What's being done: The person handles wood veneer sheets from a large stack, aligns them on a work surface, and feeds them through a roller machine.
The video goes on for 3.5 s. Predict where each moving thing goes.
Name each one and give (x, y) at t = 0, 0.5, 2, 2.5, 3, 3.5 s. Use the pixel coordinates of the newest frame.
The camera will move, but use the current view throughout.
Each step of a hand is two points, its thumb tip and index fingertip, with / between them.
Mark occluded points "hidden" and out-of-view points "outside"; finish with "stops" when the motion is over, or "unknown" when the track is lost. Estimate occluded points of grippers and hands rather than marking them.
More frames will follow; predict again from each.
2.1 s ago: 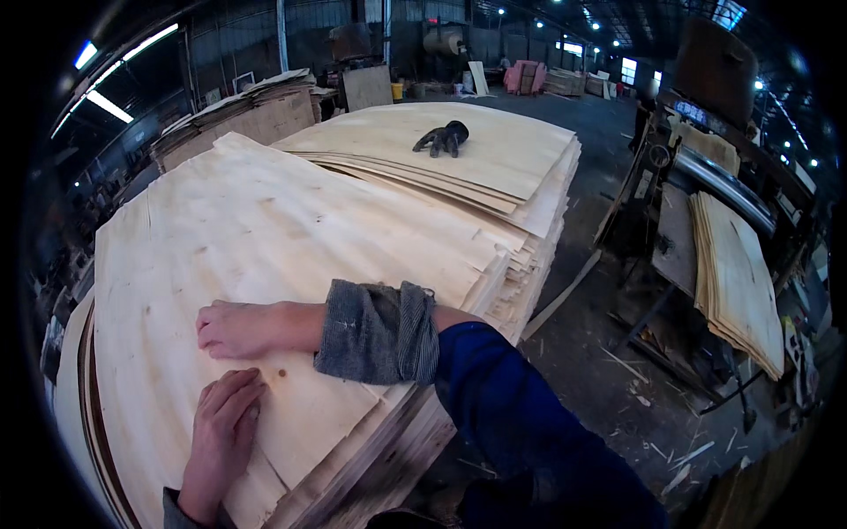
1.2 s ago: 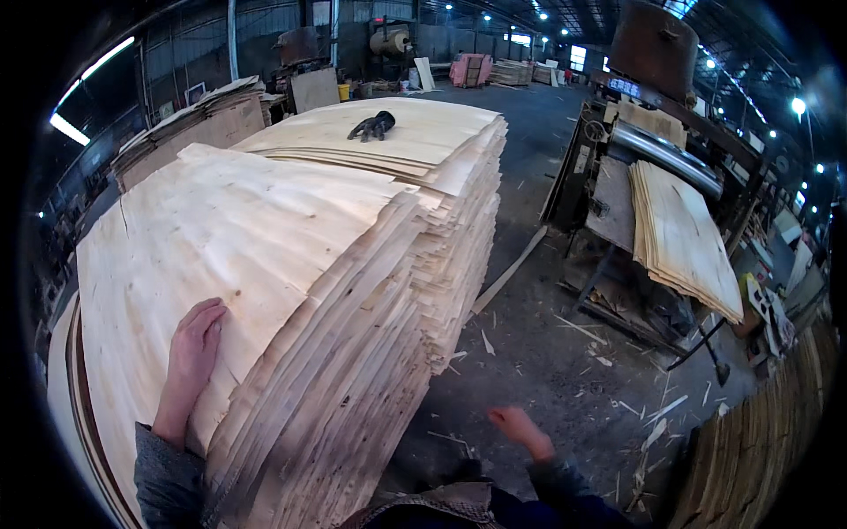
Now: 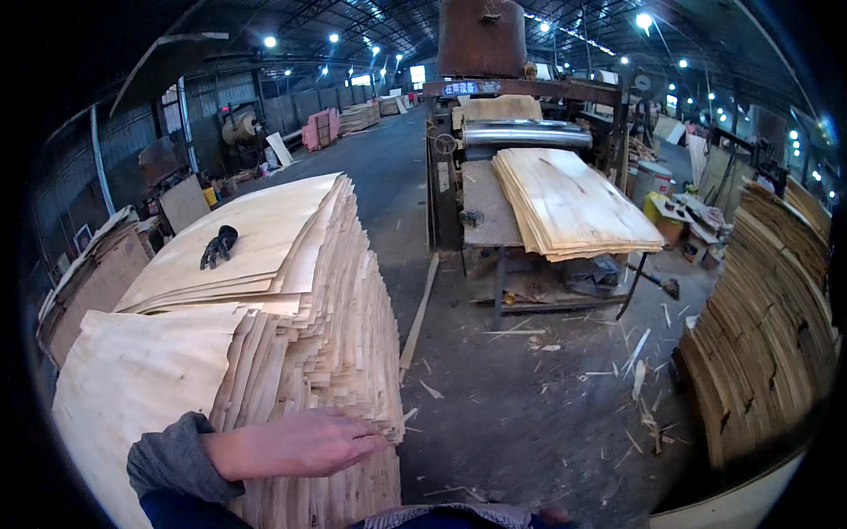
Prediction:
left hand: (365, 459)/(381, 445) (347, 436)/(362, 425) (345, 445)/(360, 432) (344, 449)/(360, 434) (333, 434)/(346, 424) (304, 426)/(310, 416)

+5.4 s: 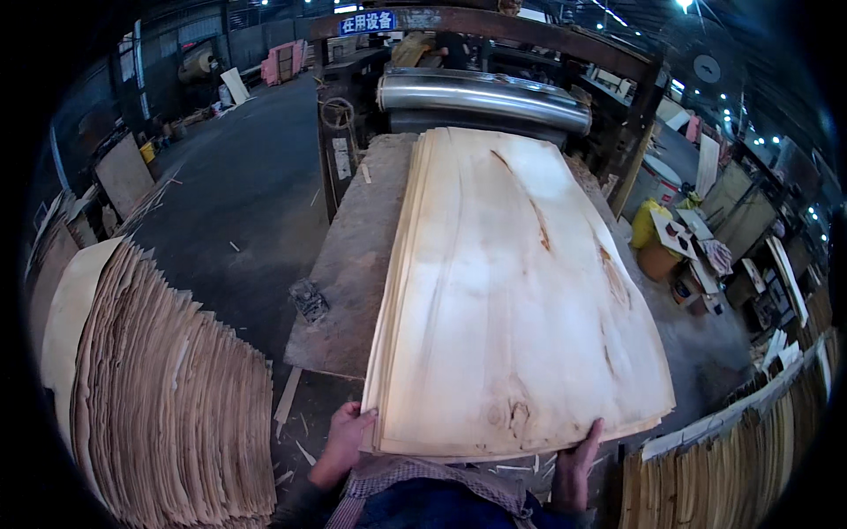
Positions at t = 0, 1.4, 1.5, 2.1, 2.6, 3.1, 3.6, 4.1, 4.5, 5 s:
left hand: (374, 412)/(372, 406) (395, 396)/(385, 366) (393, 393)/(384, 364) (408, 405)/(413, 377) (356, 456)/(340, 434) outside/(272, 519) outside outside outside outside
right hand: (600, 422)/(584, 409) (538, 450)/(541, 438) (530, 466)/(534, 454) (501, 509)/(498, 512) (495, 480)/(500, 480) (400, 492)/(389, 483) (280, 495)/(268, 483) (75, 415)/(69, 407) unknown

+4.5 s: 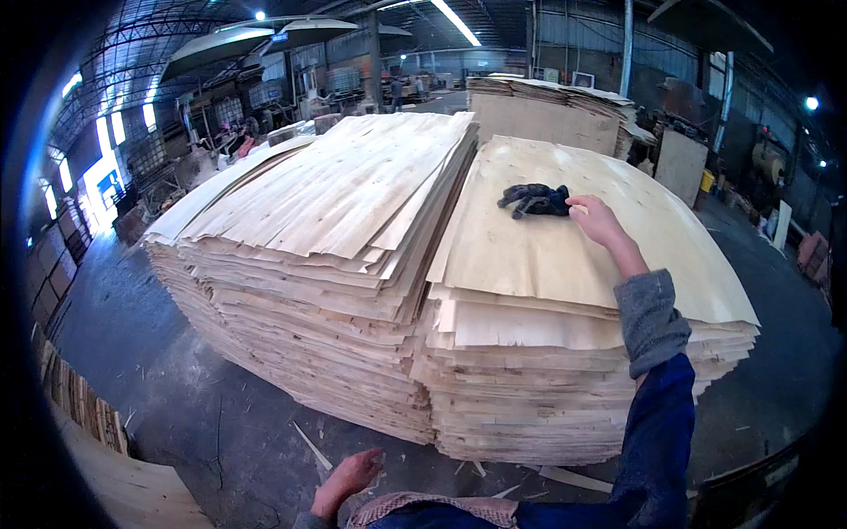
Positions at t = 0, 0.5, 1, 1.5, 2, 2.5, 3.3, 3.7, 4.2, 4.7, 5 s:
black work glove: (537, 200) (555, 236) (512, 476) outside outside hidden outside outside outside outside outside
left hand: (380, 467)/(380, 451) (366, 453)/(372, 439) (429, 469)/(450, 455) outside unknown
right hand: (574, 212)/(571, 204) (585, 227)/(579, 214) (520, 493)/(552, 465) outside outside unknown

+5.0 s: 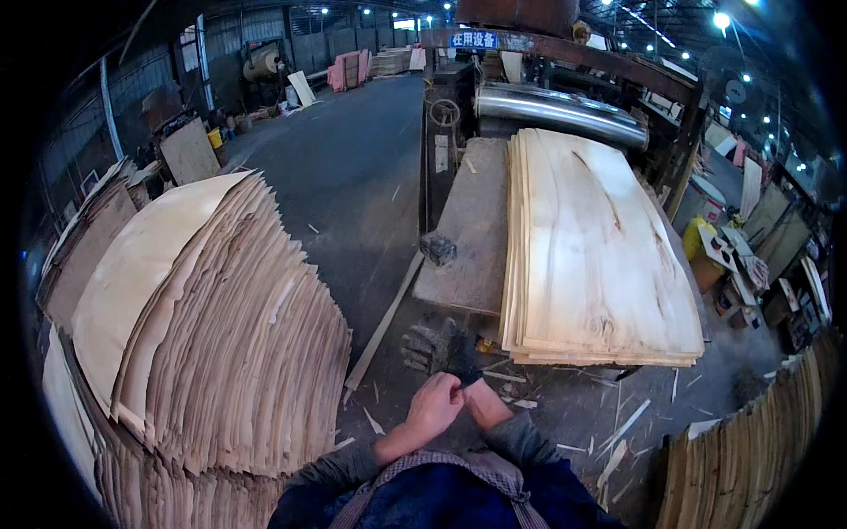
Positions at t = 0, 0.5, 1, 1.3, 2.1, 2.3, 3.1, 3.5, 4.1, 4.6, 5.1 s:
black work glove: (446, 352) (447, 353) (455, 384) (455, 396) (467, 378) (468, 376) (546, 398) (626, 401) (646, 390) (623, 391) (624, 416)
left hand: (460, 394)/(455, 387) (466, 399)/(463, 388) (453, 403)/(450, 389) (456, 410)/(452, 401) (477, 407)/(468, 397) (466, 406)/(462, 397) (519, 428)/(526, 421) (468, 374)/(471, 370) (504, 327)/(503, 331) (471, 329)/(467, 324) (526, 292)/(517, 275)
right hand: (439, 335)/(424, 328) (443, 350)/(431, 341) (442, 407)/(435, 398) (440, 416)/(435, 410) (466, 419)/(466, 415) (463, 415)/(459, 410) (550, 379)/(547, 371) (644, 382)/(634, 379) (659, 362)/(645, 358) (627, 364)/(612, 364) (628, 394)/(619, 388)

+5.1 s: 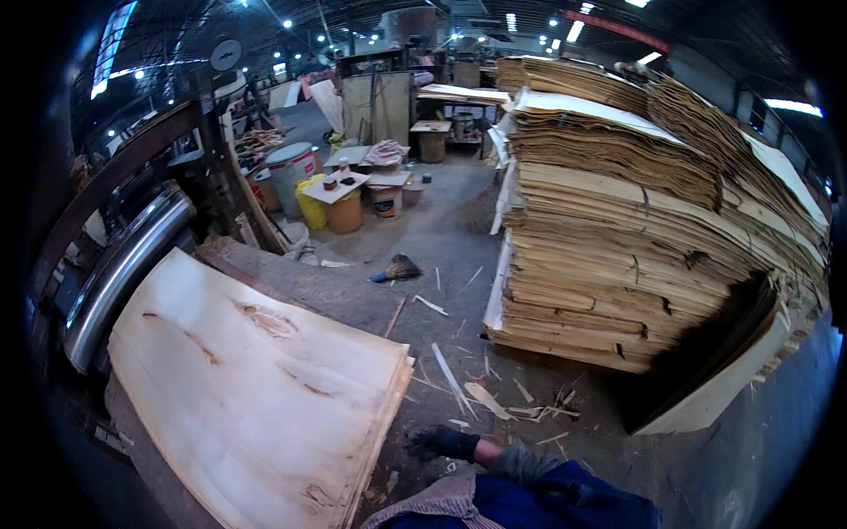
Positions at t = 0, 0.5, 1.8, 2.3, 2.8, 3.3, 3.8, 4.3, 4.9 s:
black work glove: (441, 443) (513, 456) (749, 300) (759, 160) (757, 133) (760, 142) (799, 204) (782, 177) (776, 317)
left hand: outside (287, 501)/(266, 492) (578, 243)/(586, 218) (658, 147)/(662, 132) (651, 160)/(654, 136) stops
right hand: (416, 435)/(405, 436) (488, 454)/(480, 442) (733, 273)/(745, 258) (738, 145)/(746, 128) (738, 124)/(746, 120) (745, 133)/(747, 126) (785, 189)/(787, 175) (770, 176)/(773, 145) (762, 305)/(766, 294)

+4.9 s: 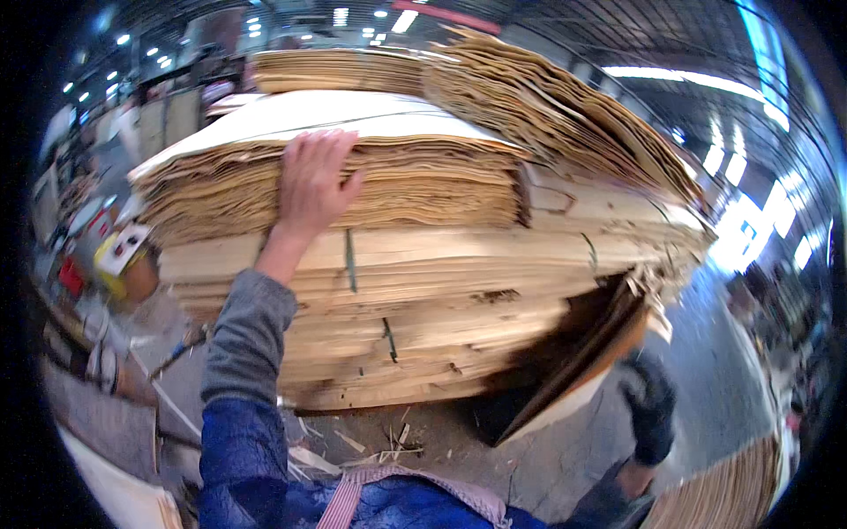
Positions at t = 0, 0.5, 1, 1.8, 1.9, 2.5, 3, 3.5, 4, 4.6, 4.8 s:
black work glove: (650, 403) (479, 430) (343, 495) hidden hidden hidden hidden hidden hidden hidden hidden
left hand: (356, 168)/(356, 130) (309, 459)/(311, 438) outside unknown
right hand: (621, 385)/(628, 364) (454, 436)/(447, 430) (336, 508)/(322, 506) unknown

